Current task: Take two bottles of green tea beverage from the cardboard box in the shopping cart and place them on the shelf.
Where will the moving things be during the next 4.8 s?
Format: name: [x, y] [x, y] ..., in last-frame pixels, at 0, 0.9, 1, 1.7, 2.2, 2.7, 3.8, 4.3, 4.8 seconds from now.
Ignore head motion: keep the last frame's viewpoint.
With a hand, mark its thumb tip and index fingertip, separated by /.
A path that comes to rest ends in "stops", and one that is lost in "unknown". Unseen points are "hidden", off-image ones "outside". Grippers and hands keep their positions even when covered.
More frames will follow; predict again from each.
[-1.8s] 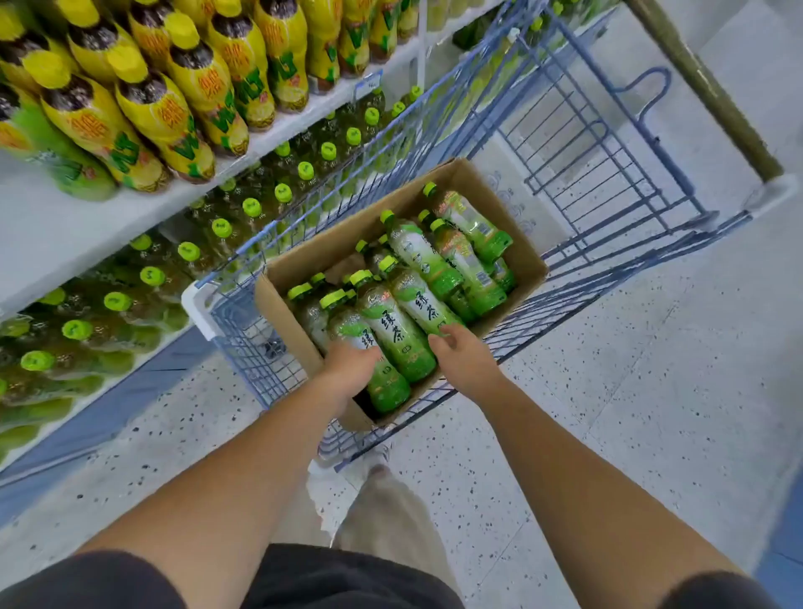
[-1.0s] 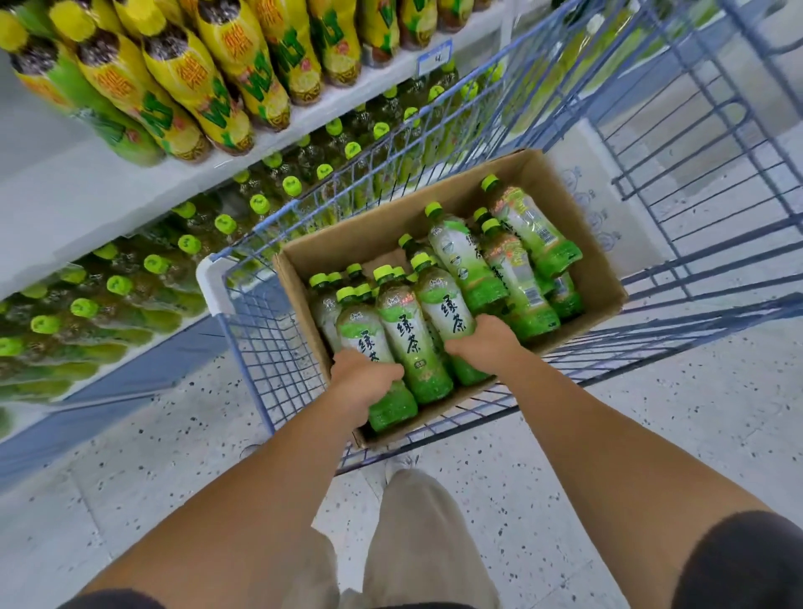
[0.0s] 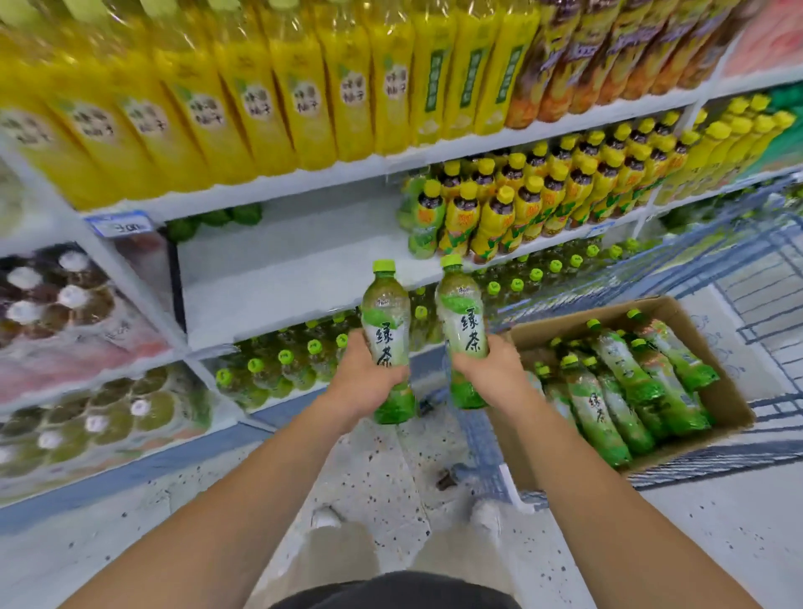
green tea bottle: [388, 342] [287, 263] [287, 259] [283, 225] [276, 192] [274, 182] [272, 182] [279, 205] [279, 205]
green tea bottle: [463, 331] [341, 249] [341, 241] [329, 219] [313, 186] [306, 177] [300, 178] [308, 199] [308, 199]
left hand: [410, 369]/[380, 338] [310, 279]/[287, 258] [311, 273]/[289, 253] [304, 256]/[288, 245] [294, 220]/[275, 209] [289, 207]/[268, 197] [288, 209]/[267, 200] [280, 228]/[267, 217] [290, 251]/[284, 247]
right hand: [451, 355]/[463, 349] [328, 272]/[342, 253] [326, 265]/[340, 247] [325, 251]/[328, 231] [309, 214]/[320, 199] [305, 202]/[310, 192] [304, 199]/[313, 195] [322, 216]/[333, 207] [340, 253]/[347, 248]

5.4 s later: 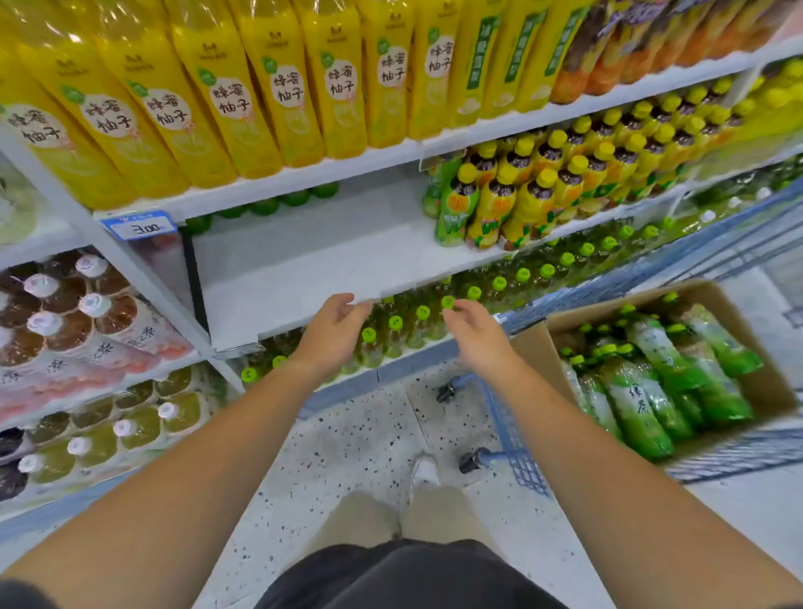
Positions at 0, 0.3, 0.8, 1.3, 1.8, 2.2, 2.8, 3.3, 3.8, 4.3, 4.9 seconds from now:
green tea bottle: [634, 408] [634, 408] [634, 408] [634, 408] [632, 396] [631, 398] [626, 389] [612, 347] [460, 289] [338, 262] [347, 227]
green tea bottle: [661, 349] [661, 349] [661, 349] [661, 349] [661, 342] [673, 371] [666, 370] [656, 349] [512, 292] [395, 251] [388, 227]
left hand: [367, 295]/[355, 291] [447, 334]/[435, 321] [628, 385]/[589, 370] [673, 387]/[625, 373] [645, 399]/[624, 403] [644, 403]/[620, 399] [636, 394]/[611, 385] [617, 354]/[587, 341] [471, 303]/[447, 284] [356, 272]/[331, 256] [365, 240]/[338, 219]
right hand: [445, 307]/[453, 298] [520, 362]/[528, 353] [676, 415]/[674, 408] [724, 385]/[719, 379] [669, 357]/[686, 345] [662, 394]/[676, 389] [650, 396]/[650, 392] [626, 370]/[631, 356] [492, 312]/[507, 302] [384, 275]/[403, 253] [377, 243]/[393, 216]

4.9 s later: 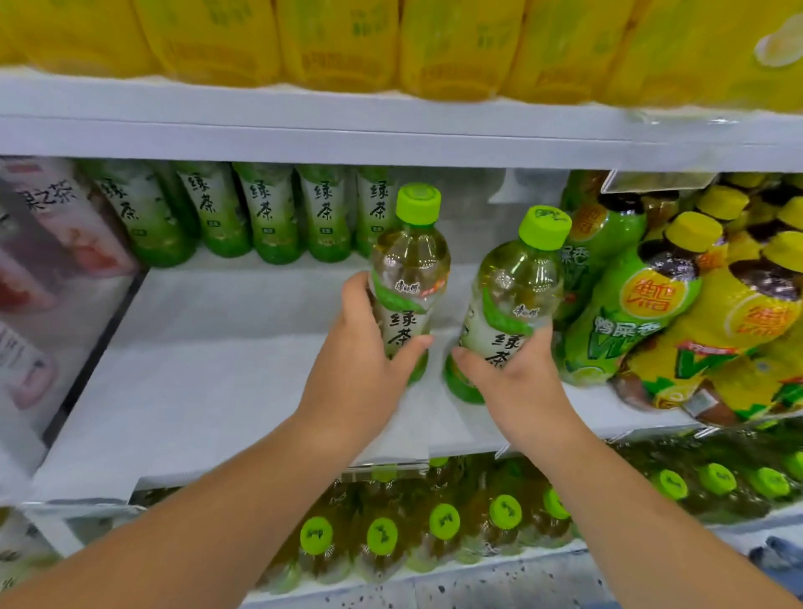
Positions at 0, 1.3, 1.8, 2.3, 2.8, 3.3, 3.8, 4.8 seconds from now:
green tea bottle: [406, 286] [438, 198] [439, 179] [433, 174] [432, 173] [430, 219] stops
green tea bottle: [507, 308] [492, 201] [489, 180] [485, 177] [482, 173] [479, 220] stops
left hand: [432, 334]/[389, 279] [441, 256]/[415, 244] [438, 243]/[413, 237] [434, 239]/[413, 254] [432, 239]/[412, 249] [421, 253]/[400, 240] [367, 313]/[371, 323] unknown
right hand: [451, 348]/[499, 301] [471, 251]/[487, 236] [471, 240]/[484, 223] [467, 235]/[478, 231] [464, 234]/[483, 232] [459, 259]/[471, 251] [448, 334]/[455, 319] unknown

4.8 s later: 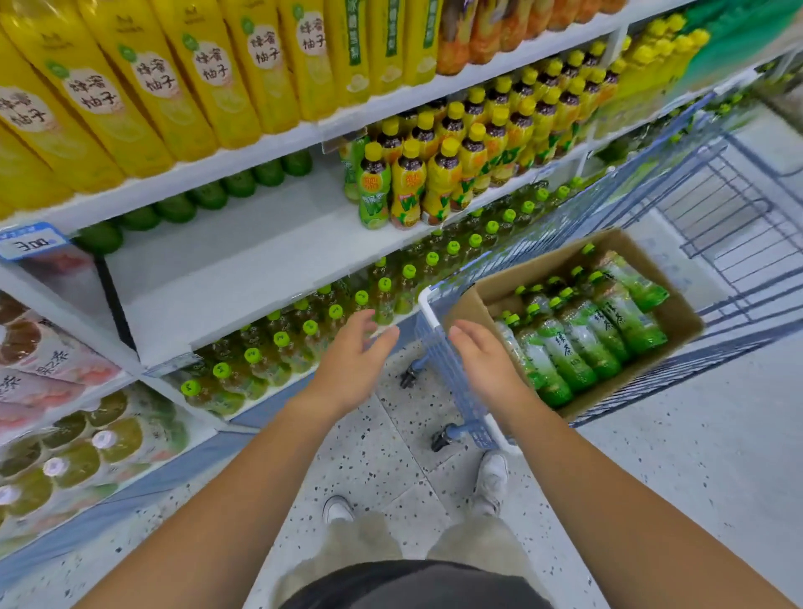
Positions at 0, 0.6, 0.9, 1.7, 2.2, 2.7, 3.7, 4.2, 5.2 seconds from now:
green tea bottle: [625, 314] [625, 314] [625, 314] [625, 310] [622, 308] [590, 289] [317, 321] [206, 348] [133, 287]
green tea bottle: [626, 279] [626, 279] [626, 279] [622, 271] [622, 273] [619, 278] [365, 310] [257, 324] [192, 267]
left hand: [400, 322]/[382, 305] [582, 312]/[546, 306] [608, 303]/[577, 301] [636, 308]/[614, 321] [631, 309]/[607, 316] [603, 300]/[584, 298] [338, 325]/[321, 326] [235, 343]/[214, 343] [160, 283]/[133, 287]
right hand: [457, 325]/[458, 318] [618, 332]/[605, 332] [631, 317]/[624, 317] [636, 286]/[641, 281] [626, 293]/[635, 286] [610, 287]/[612, 289] [369, 324]/[367, 312] [269, 334]/[271, 322] [187, 283]/[192, 253]

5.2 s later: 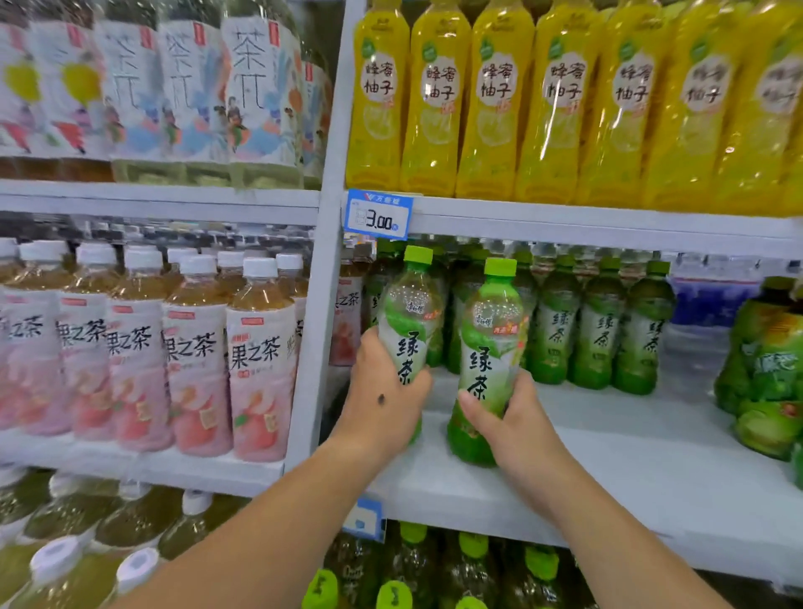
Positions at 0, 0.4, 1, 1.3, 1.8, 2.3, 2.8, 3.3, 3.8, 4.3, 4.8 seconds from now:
green tea bottle: [406, 339] [391, 332] [386, 318] [385, 313] [385, 312] [386, 311] [386, 309] [393, 301] [393, 301] [393, 301] hidden
green tea bottle: [487, 360] [470, 343] [444, 327] [439, 323] [436, 319] [430, 319] [430, 316] [436, 348] stops
left hand: [426, 369]/[402, 347] [418, 357]/[368, 331] [403, 356]/[357, 339] [402, 356]/[368, 346] [397, 362]/[369, 340] [397, 359]/[384, 349] [398, 363]/[379, 353] [405, 370]/[399, 373] [464, 409]/[436, 424] unknown
right hand: [458, 389]/[484, 362] [443, 367]/[473, 346] [423, 354]/[453, 347] [418, 356]/[444, 349] [421, 375]/[442, 360] [413, 373]/[427, 364] [419, 369]/[430, 360] [444, 365]/[460, 365] [560, 439]/[555, 456] unknown

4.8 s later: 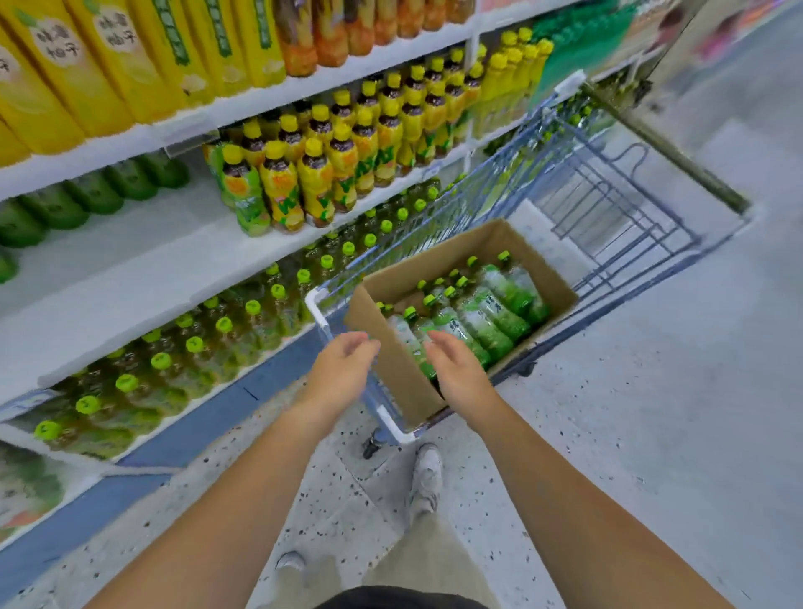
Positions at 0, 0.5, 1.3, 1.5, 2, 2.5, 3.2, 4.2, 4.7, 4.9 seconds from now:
green tea bottle: [434, 344] [434, 344] [434, 344] [448, 321] [454, 326] [445, 316] [332, 303] [74, 270] [30, 260] [16, 267]
green tea bottle: [482, 324] [482, 324] [482, 324] [485, 298] [491, 299] [490, 304] [382, 293] [141, 266] [103, 252] [98, 251]
left hand: [379, 330]/[377, 327] [463, 308]/[443, 311] [479, 343]/[438, 329] [473, 323]/[432, 320] [481, 323]/[433, 317] [469, 328]/[449, 318] [346, 310]/[324, 292] [99, 284]/[52, 269] [67, 273]/[23, 264] [59, 275]/[10, 269]
right hand: [431, 341]/[430, 331] [498, 306]/[495, 306] [494, 310]/[499, 306] [489, 311]/[499, 304] [488, 309]/[500, 298] [482, 311]/[494, 305] [369, 307]/[375, 292] [125, 286]/[138, 258] [93, 268]/[103, 244] [85, 272]/[95, 241]

